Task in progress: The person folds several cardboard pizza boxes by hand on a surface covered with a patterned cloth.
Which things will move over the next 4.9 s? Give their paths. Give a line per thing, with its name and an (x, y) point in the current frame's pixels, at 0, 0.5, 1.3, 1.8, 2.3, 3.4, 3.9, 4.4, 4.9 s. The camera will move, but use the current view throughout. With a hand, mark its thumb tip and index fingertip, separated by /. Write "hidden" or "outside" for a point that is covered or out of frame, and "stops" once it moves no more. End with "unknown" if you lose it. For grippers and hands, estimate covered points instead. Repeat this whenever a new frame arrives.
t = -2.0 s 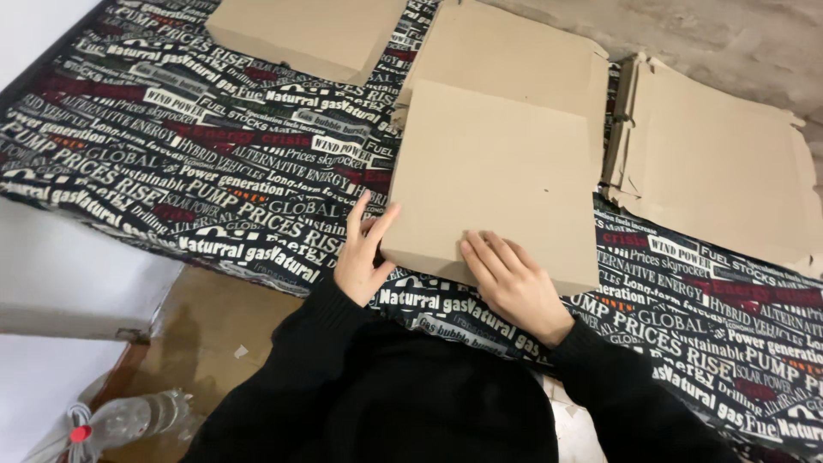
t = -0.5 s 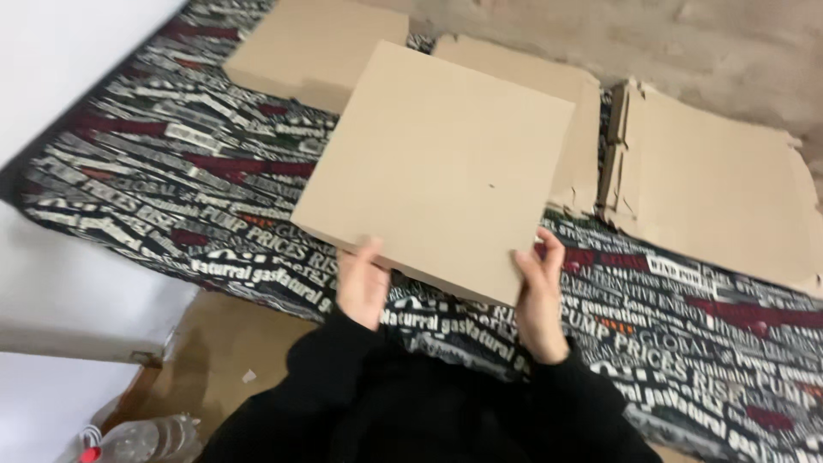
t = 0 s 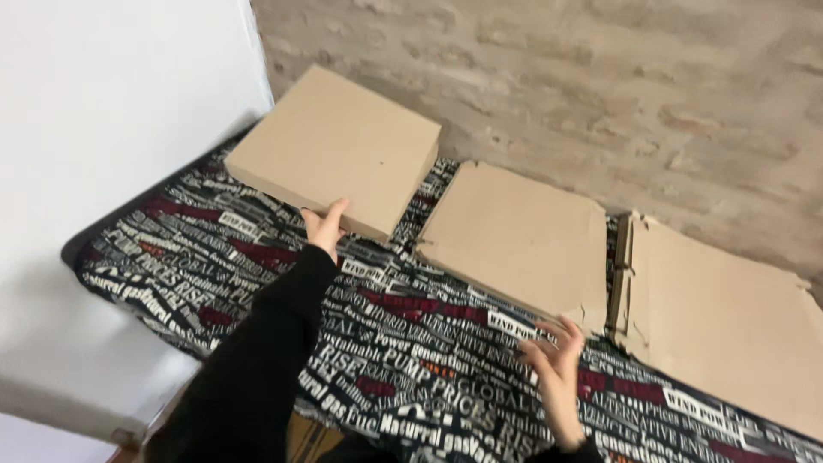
closed cardboard pizza box: (337, 149) (348, 154) (366, 159) stops
cardboard pizza box base: (517, 244) (517, 244) (517, 244) (517, 244) (535, 246) (610, 304) (585, 356) stops
left hand: (343, 199)/(311, 200) (350, 172)/(317, 188) (459, 255)/(452, 250) (524, 310)/(500, 260) (544, 311)/(519, 267) (493, 302)/(476, 281) (462, 398)/(464, 394) (468, 388)/(472, 388) (486, 404)/(490, 397)
right hand: (525, 343)/(558, 316) (555, 336)/(576, 325) (585, 347)/(597, 325) (623, 338)/(598, 320) (616, 334)/(581, 310) (539, 423)/(535, 414) (521, 410)/(520, 412) (502, 402)/(500, 407) (495, 404)/(496, 408)

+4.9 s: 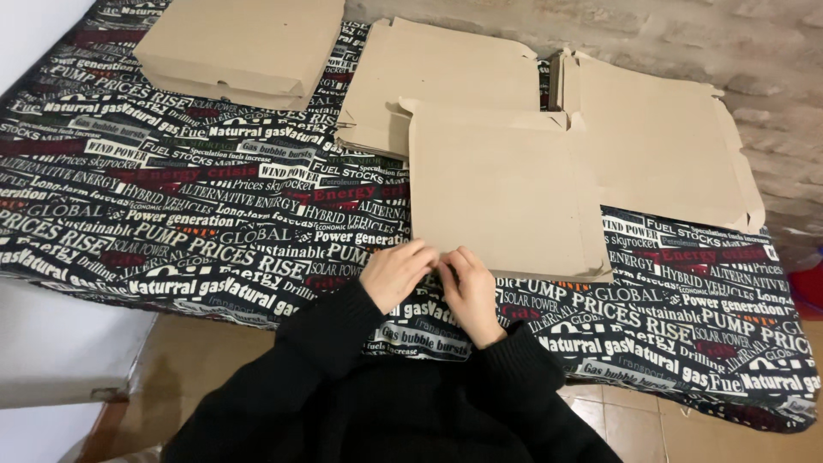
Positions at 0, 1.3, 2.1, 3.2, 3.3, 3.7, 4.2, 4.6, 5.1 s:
cardboard pizza box base: (507, 192) (501, 160) (501, 163) (490, 159) (495, 159) (493, 146) (456, 148) (459, 164) (445, 158)
left hand: (431, 268)/(434, 261) (433, 215)/(435, 210) (429, 257)/(431, 259) (407, 229)/(426, 204) (408, 231)/(426, 209) (386, 167)/(395, 164) (441, 243)/(447, 232) (404, 258)/(405, 254) (386, 233)/(384, 232)
right hand: (439, 265)/(440, 268) (493, 245)/(499, 246) (470, 238)/(474, 242) (514, 236)/(517, 236) (514, 238)/(514, 241) (528, 256)/(530, 262) (445, 244)/(445, 240) (453, 240)/(459, 248) (479, 241)/(483, 221)

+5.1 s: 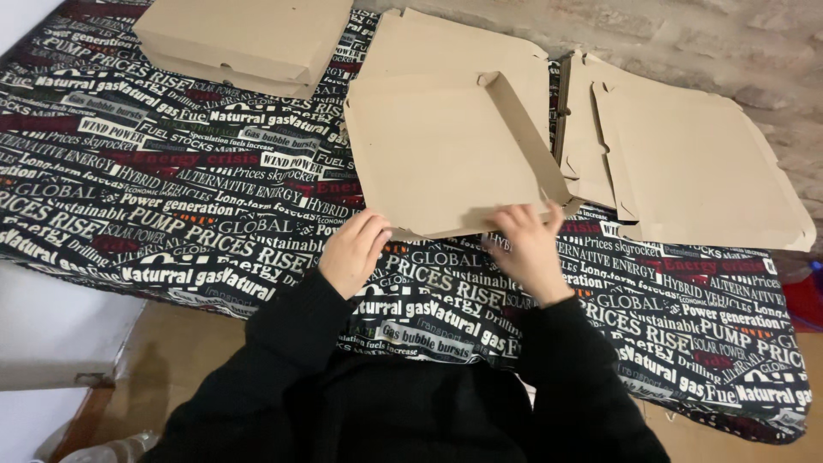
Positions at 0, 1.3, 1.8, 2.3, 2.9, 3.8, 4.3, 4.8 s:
cardboard pizza box base: (453, 157) (475, 193) (468, 178) (467, 177) (471, 191) (466, 60) (465, 72) (465, 72)
cardboard pizza box lid: (698, 163) (698, 163) (698, 163) (698, 163) (698, 163) (708, 159) (762, 128) (666, 132)
left hand: (390, 231)/(388, 230) (412, 291)/(415, 261) (400, 267)/(393, 267) (389, 257)/(381, 255) (377, 258)/(371, 247) (374, 103)/(367, 67) (404, 156)/(375, 97) (487, 258)/(467, 187)
right hand: (483, 243)/(489, 223) (429, 333)/(442, 280) (444, 273)/(443, 267) (508, 258)/(511, 257) (510, 273)/(514, 277) (627, 227)/(651, 207) outside/(815, 113) (782, 228)/(805, 236)

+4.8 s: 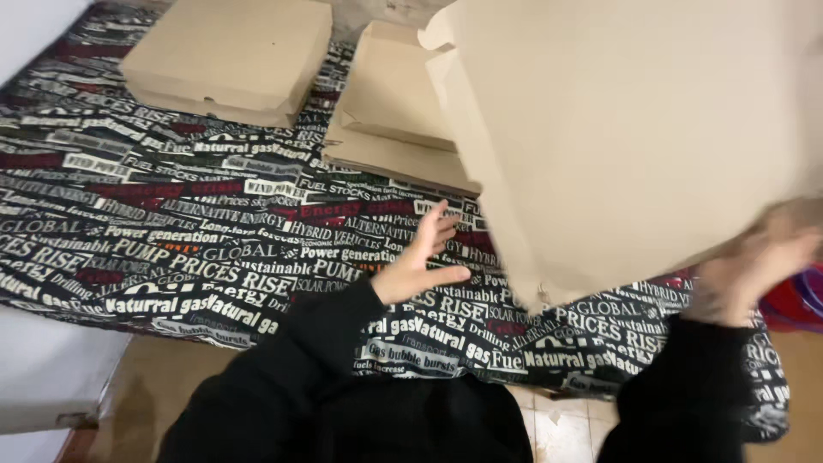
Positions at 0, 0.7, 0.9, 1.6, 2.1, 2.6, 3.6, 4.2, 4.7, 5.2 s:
cardboard pizza box lid: (630, 141) (493, 233) (480, 231) (471, 219) (473, 222) (478, 226) (511, 250) (499, 245) (501, 244) (479, 251)
left hand: (465, 267)/(444, 200) (366, 297)/(386, 264) (386, 329)/(404, 314) (391, 313)/(393, 312) (391, 313)/(390, 301) (404, 329)/(389, 321) (397, 271)/(417, 255) (394, 315)/(395, 315) (408, 310)/(413, 299) (357, 316)/(371, 303)
right hand: (744, 226)/(766, 234) (488, 358)/(537, 313) (459, 346)/(465, 319) (430, 314)/(428, 315) (420, 318)/(420, 323) (441, 330)/(443, 324) (459, 354)/(464, 323) (452, 317)/(448, 320) (439, 324)/(432, 321) (598, 345)/(584, 316)

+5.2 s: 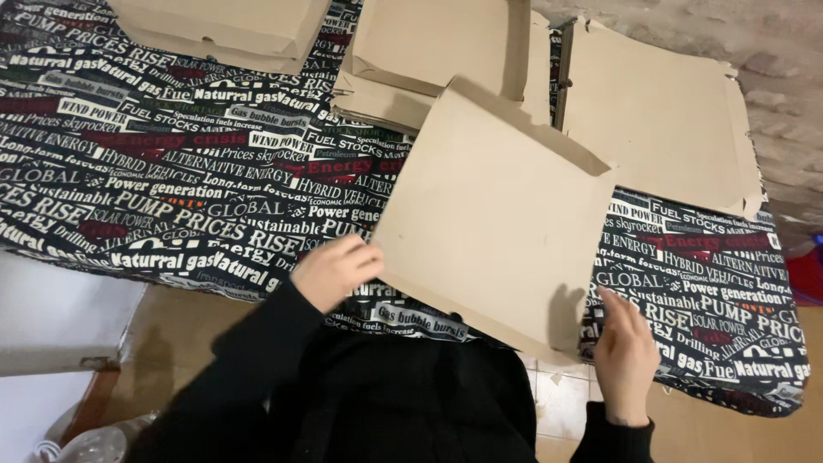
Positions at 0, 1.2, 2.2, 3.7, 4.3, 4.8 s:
cardboard pizza box lid: (495, 219) (496, 194) (501, 195) (480, 203) (478, 197) (525, 235)
left hand: (365, 282)/(379, 269) (402, 291)/(402, 293) (418, 281)/(409, 284) (392, 304)/(388, 291) (385, 282)/(379, 270) (403, 319)/(400, 315)
right hand: (614, 320)/(602, 291) (451, 289)/(453, 288) (436, 290)/(433, 290) (471, 301)/(470, 299) (443, 288)/(443, 292) (517, 333)/(494, 306)

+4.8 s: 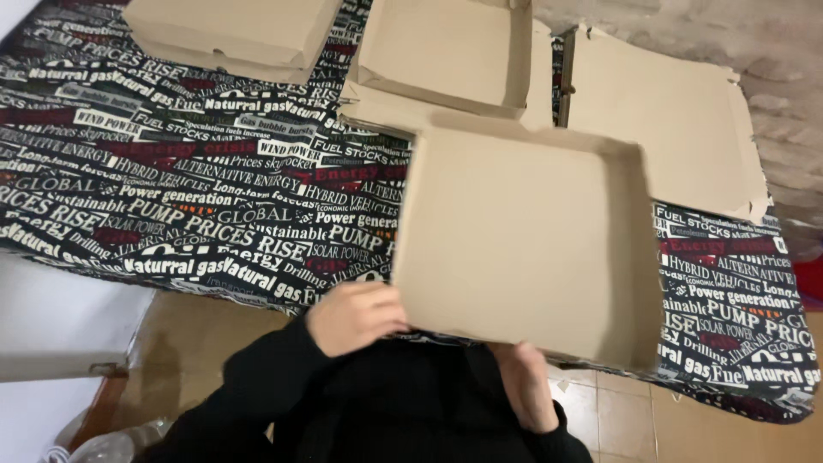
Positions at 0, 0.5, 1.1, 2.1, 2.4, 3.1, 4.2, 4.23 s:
cardboard pizza box base: (446, 46) (449, 41) (439, 179) hidden hidden (449, 284) hidden hidden
cardboard pizza box lid: (527, 240) (699, 263) (734, 133) (438, 191) (443, 197) (447, 181) (460, 203) (460, 203)
left hand: (406, 324)/(403, 320) (387, 98)/(384, 73) (363, 254)/(353, 262) (361, 278)/(323, 242) (351, 287)/(355, 251) (356, 257)/(355, 212) (365, 297)/(376, 245) (369, 308)/(375, 253)
right hand: (520, 337)/(496, 311) (681, 352)/(697, 332) (685, 215)/(730, 235) (423, 271)/(409, 235) (437, 297)/(414, 268) (547, 255)/(549, 197) (582, 290)/(561, 253) (577, 295)/(556, 258)

